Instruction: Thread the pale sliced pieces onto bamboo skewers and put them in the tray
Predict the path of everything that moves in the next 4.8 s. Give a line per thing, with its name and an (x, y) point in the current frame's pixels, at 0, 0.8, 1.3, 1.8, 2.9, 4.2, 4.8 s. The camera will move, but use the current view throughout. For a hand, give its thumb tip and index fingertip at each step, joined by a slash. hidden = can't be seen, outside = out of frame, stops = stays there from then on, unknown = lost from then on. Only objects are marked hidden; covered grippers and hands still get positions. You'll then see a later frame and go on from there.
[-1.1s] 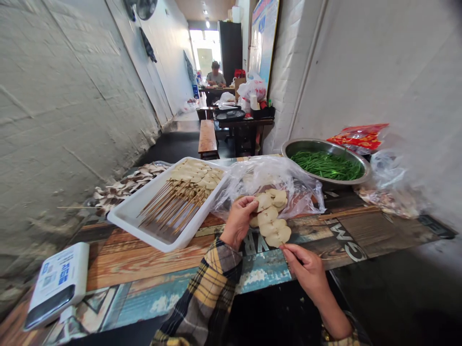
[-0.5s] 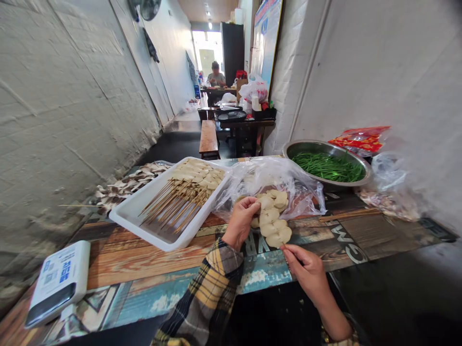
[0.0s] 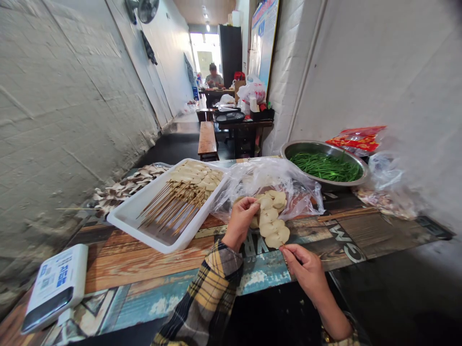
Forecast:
bamboo skewer with pale slices: (274, 232) (274, 231) (279, 226) (278, 227) (271, 227) (274, 219) (272, 219)
left hand: (262, 205)/(260, 205) (264, 206)/(261, 209) (267, 204)/(265, 208) (267, 206)/(262, 209) (261, 201)/(262, 202) (267, 202)/(274, 201) (269, 204)/(272, 203)
right hand: (283, 250)/(279, 255) (284, 247)/(282, 258) (288, 245)/(283, 252) (287, 246)/(283, 254) (282, 250)/(277, 257) (283, 239)/(275, 243) (277, 239)/(271, 245)

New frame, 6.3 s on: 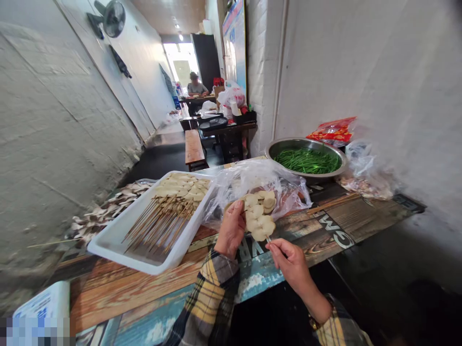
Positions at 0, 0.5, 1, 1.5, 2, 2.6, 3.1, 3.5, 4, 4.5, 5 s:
left hand: (245, 202)/(248, 200) (247, 205)/(248, 205) (248, 205)/(250, 206) (249, 205)/(248, 210) (246, 203)/(256, 202) (261, 211)/(263, 208) (259, 209)/(260, 206) (251, 205)/(254, 201) (248, 206)/(245, 208) (244, 205)/(243, 207) (243, 204)/(242, 206)

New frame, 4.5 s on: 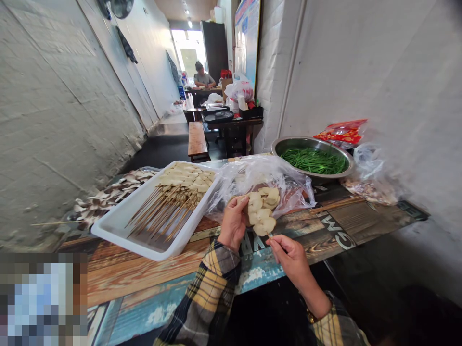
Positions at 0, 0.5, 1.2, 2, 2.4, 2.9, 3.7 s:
bamboo skewer with pale slices: (263, 222) (262, 222) (269, 217) (273, 215) (273, 213) (272, 211) (272, 217)
left hand: (250, 198)/(248, 201) (248, 197)/(246, 199) (254, 197)/(255, 198) (272, 209)/(268, 202) (278, 216)/(270, 198) (275, 213)/(267, 197) (257, 200)/(256, 200)
right hand: (271, 241)/(266, 247) (270, 241)/(266, 248) (277, 235)/(271, 240) (280, 231)/(273, 235) (279, 231)/(273, 235) (278, 232)/(272, 236) (278, 238)/(272, 240)

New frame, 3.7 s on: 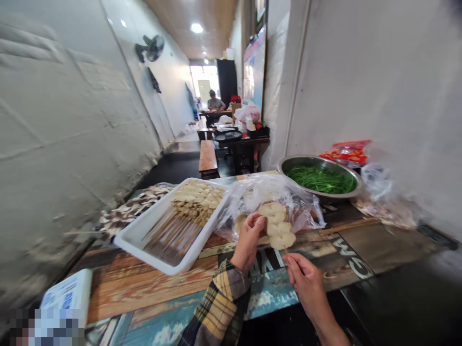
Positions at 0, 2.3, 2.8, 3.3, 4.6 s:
bamboo skewer with pale slices: (280, 235) (194, 206) (196, 204) hidden hidden
right hand: (287, 257)/(281, 260) (183, 219)/(191, 216) (185, 215)/(189, 213) (176, 240)/(179, 244) (330, 230)/(323, 226)

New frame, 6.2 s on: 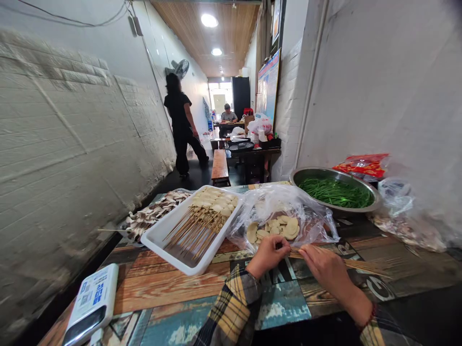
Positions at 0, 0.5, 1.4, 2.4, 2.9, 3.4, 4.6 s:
bare bamboo skewer: (338, 262) (346, 256) (348, 232) (326, 291) (325, 290) (325, 290) (310, 296)
pale round slice: hidden hidden hidden hidden hidden (262, 230) (278, 229)
right hand: (302, 252)/(303, 258) (325, 250)/(324, 250) (331, 227)/(320, 222) (310, 258)/(302, 256) (310, 258)/(303, 255) (310, 258)/(303, 254) (294, 266)/(285, 255)

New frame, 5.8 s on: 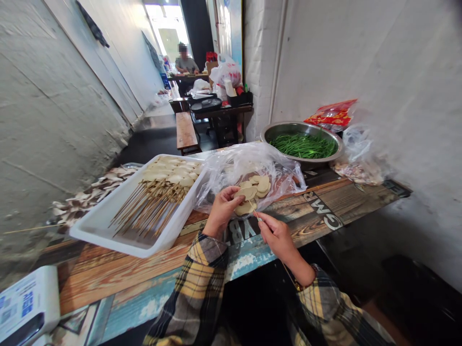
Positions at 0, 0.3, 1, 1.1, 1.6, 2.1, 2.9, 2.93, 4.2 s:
pale round slice: (246, 193) (247, 193) (245, 197) (245, 197) (245, 199) (245, 200) (250, 200) (249, 200) (262, 203)
left hand: (247, 197)/(244, 193) (249, 197)/(245, 195) (250, 199)/(246, 197) (250, 199)/(246, 197) (249, 197)/(245, 196) (249, 199)/(245, 199) (253, 200)/(249, 199) (252, 200)/(249, 199) (261, 203)/(259, 202)
right hand: (260, 222)/(252, 214) (260, 221)/(253, 214) (261, 222)/(254, 213) (261, 222)/(254, 214) (260, 224)/(254, 216) (261, 225)/(255, 216) (262, 222)/(256, 213) (262, 222)/(255, 213) (264, 217)/(262, 222)

